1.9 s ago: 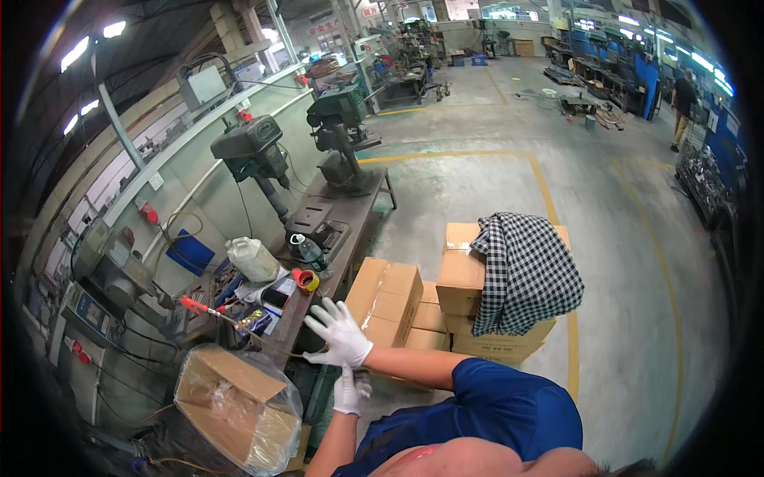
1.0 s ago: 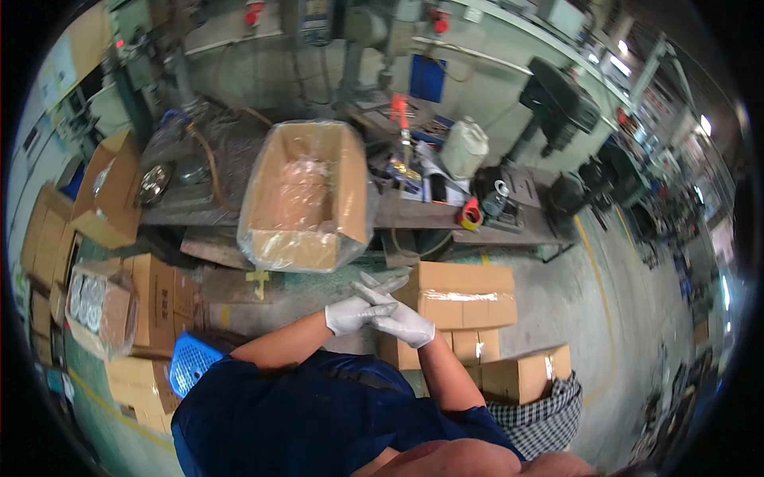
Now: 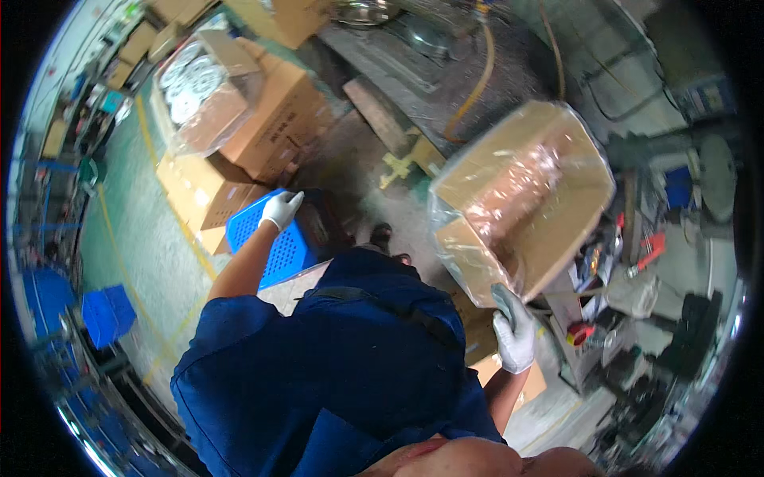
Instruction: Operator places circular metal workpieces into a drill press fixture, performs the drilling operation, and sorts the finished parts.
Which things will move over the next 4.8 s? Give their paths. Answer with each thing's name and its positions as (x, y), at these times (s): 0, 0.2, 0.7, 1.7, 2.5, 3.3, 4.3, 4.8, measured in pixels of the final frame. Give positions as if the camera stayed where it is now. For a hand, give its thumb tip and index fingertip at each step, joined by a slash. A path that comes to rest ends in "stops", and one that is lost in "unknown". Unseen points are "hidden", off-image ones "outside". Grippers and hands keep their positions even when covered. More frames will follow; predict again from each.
left hand: (305, 196)/(298, 200) (272, 226)/(265, 230) (245, 229)/(227, 245) (263, 188)/(239, 202) (270, 200)/(264, 216) (265, 191)/(267, 207) (295, 186)/(286, 194) (298, 174)/(293, 188)
right hand: (495, 315)/(503, 288) (489, 283)/(491, 255) (463, 190)/(462, 168) (424, 136)/(423, 115) (336, 116)/(350, 101) (319, 138)/(342, 125) (365, 80)/(373, 80) (350, 98)/(360, 89)

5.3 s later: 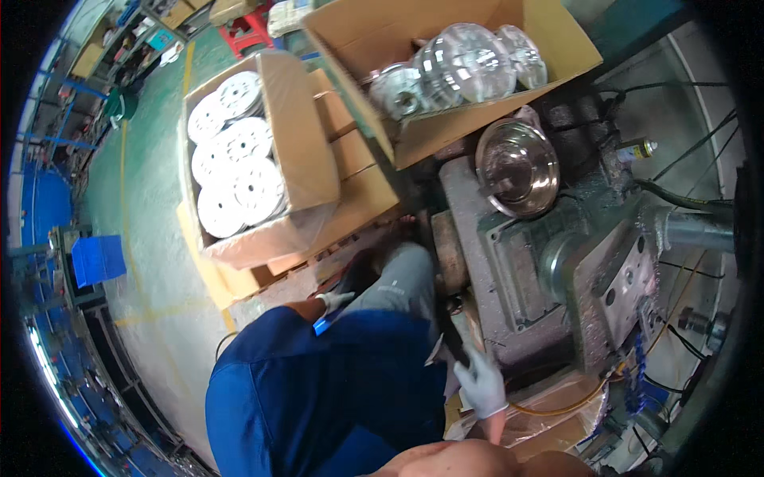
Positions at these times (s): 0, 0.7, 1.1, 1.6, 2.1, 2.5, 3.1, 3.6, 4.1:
blue plastic stool: (327, 320) (299, 329) (299, 329) (299, 329) (299, 329) (299, 329) (299, 329) hidden hidden
plastic-lined carton of metal discs: (254, 159) (254, 159) (262, 162) (264, 163) (265, 170) (287, 179) (289, 187) (298, 195) (298, 195)
left hand: (357, 297)/(349, 289) (304, 288)/(302, 284) (204, 197)/(214, 190) (247, 219)/(245, 202) (268, 244)/(252, 217) (260, 256)/(255, 217) (275, 249)/(254, 229) (289, 234)/(297, 210) (420, 319)/(430, 305)
right hand: (459, 366)/(470, 346) (404, 341)/(411, 321) (352, 263)/(369, 233) (325, 179)/(343, 149) (340, 175)/(349, 163) (352, 238)/(362, 231) (361, 233)/(396, 210) (395, 418)/(415, 398) (471, 451)/(493, 454)

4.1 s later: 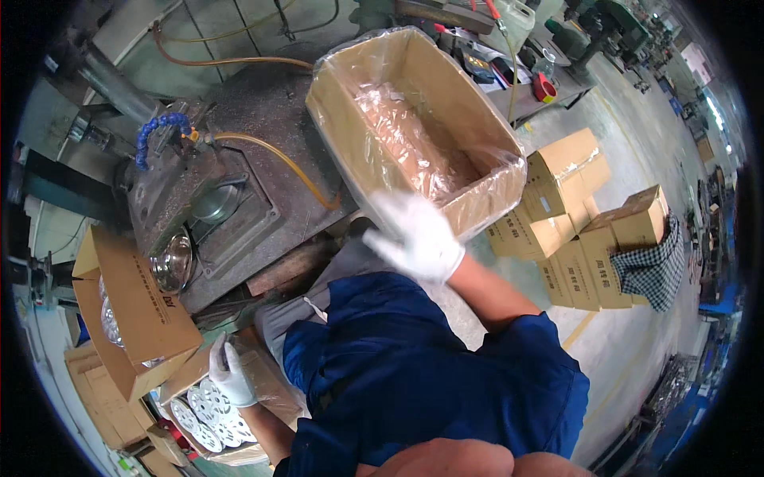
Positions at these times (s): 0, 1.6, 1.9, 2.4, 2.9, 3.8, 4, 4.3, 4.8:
ribbed silver metal disc: (208, 439) (208, 439) (203, 402) (204, 402) (193, 408) (228, 302) (225, 292) (180, 280) (146, 180)
left hand: (226, 346)/(223, 336) (230, 386)/(202, 408) (238, 390)/(197, 392) (217, 405)/(201, 408) (189, 434)/(184, 435) (205, 322)/(210, 310) (217, 316)/(213, 309) (168, 279)/(153, 281) (137, 171)/(126, 190)
right hand: (377, 241)/(382, 201) (355, 160)/(348, 136) (353, 188)/(338, 167) (337, 195)/(321, 176) (331, 218)/(317, 198) (250, 284)/(248, 287) (251, 281)/(247, 282) (258, 307)/(244, 289) (342, 294)/(339, 286)

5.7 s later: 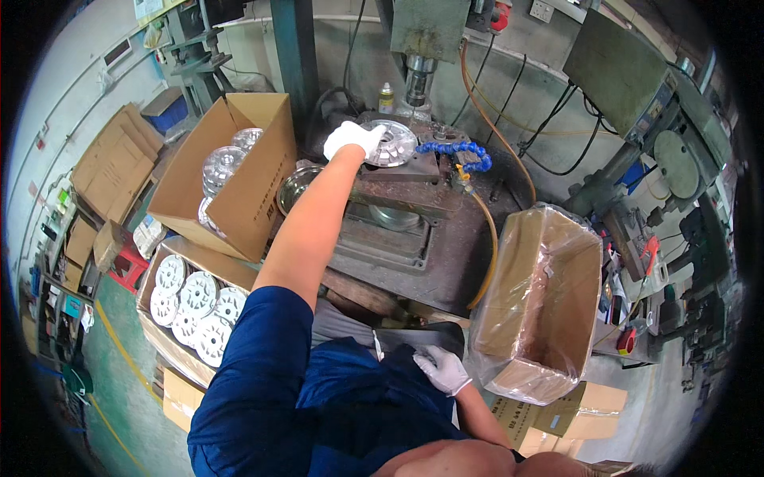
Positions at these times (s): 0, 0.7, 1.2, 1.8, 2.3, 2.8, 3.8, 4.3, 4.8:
small thin oil brush: hidden hidden hidden hidden hidden hidden (295, 196) (290, 212) (378, 129)
left hand: (386, 129)/(351, 138) (387, 132)/(346, 133) (387, 130)/(346, 131) (387, 132)/(346, 135) (386, 127)/(348, 128) (299, 199)/(276, 188) (299, 201)/(294, 198) (286, 215)/(281, 212) (364, 135)/(361, 122)

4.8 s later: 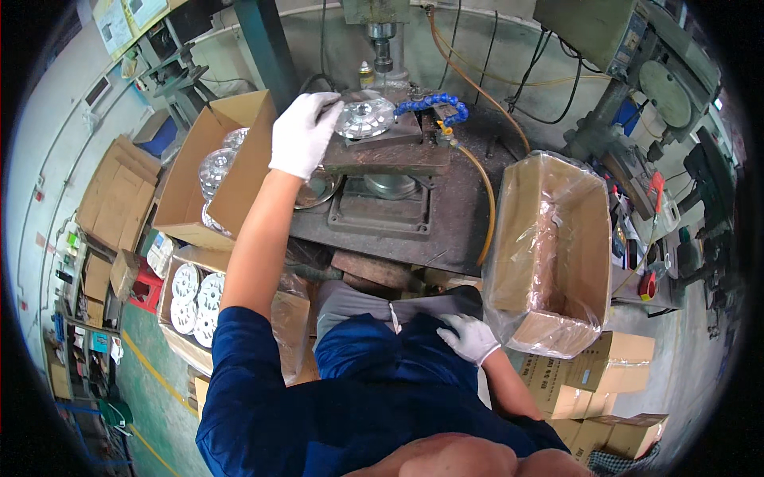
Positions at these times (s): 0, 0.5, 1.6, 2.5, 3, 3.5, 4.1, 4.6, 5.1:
small thin oil brush: (350, 100) (366, 89) (362, 103) hidden hidden hidden hidden hidden hidden
left hand: (337, 108)/(332, 96) (347, 104)/(341, 96) (335, 126)/(330, 114) (310, 158)/(283, 151) (364, 102)/(336, 106) (357, 100)/(337, 106) (352, 100)/(327, 103) (361, 104)/(337, 109) (361, 105)/(338, 112)
right hand: (441, 332)/(445, 318) (444, 336)/(448, 323) (444, 336)/(448, 324) (438, 340)/(443, 326) (454, 339)/(457, 331) (462, 408)/(456, 413) (460, 410)/(454, 418) (478, 344)/(480, 357) (450, 331)/(457, 343)

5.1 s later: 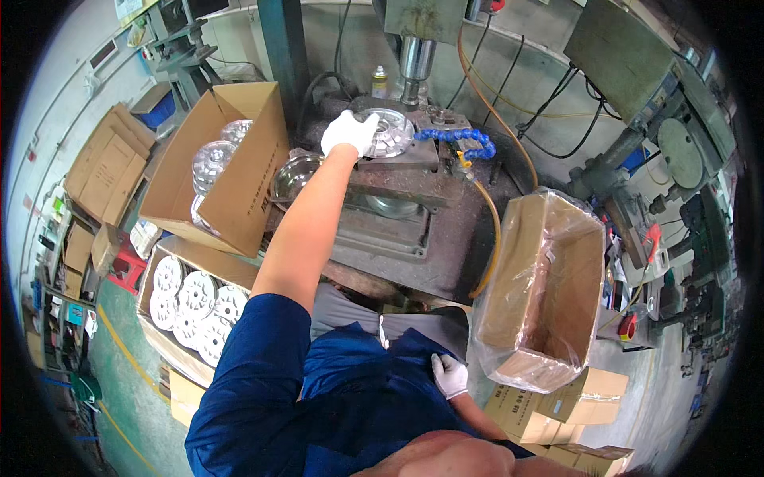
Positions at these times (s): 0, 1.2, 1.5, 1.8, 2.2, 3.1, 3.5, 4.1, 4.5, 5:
ribbed silver metal disc: (384, 134) (385, 134) (383, 133) (383, 130) (302, 190) (545, 258) (516, 246) hidden hidden hidden
left hand: (377, 118)/(350, 120) (378, 118)/(350, 119) (377, 118)/(350, 118) (369, 108)/(348, 115) (294, 178)/(302, 175) (334, 297)/(331, 301) (278, 320)/(277, 323) (234, 321)/(235, 316) (165, 318)/(169, 320) (152, 278)/(163, 278)
right hand: (434, 357)/(440, 368) (436, 349)/(441, 362) (437, 349)/(441, 360) (438, 349)/(441, 360) (436, 356)/(442, 348) (556, 257)/(558, 261) (525, 252)/(531, 260) (573, 259)/(570, 256) (461, 316)/(458, 312) (456, 318)/(454, 306)

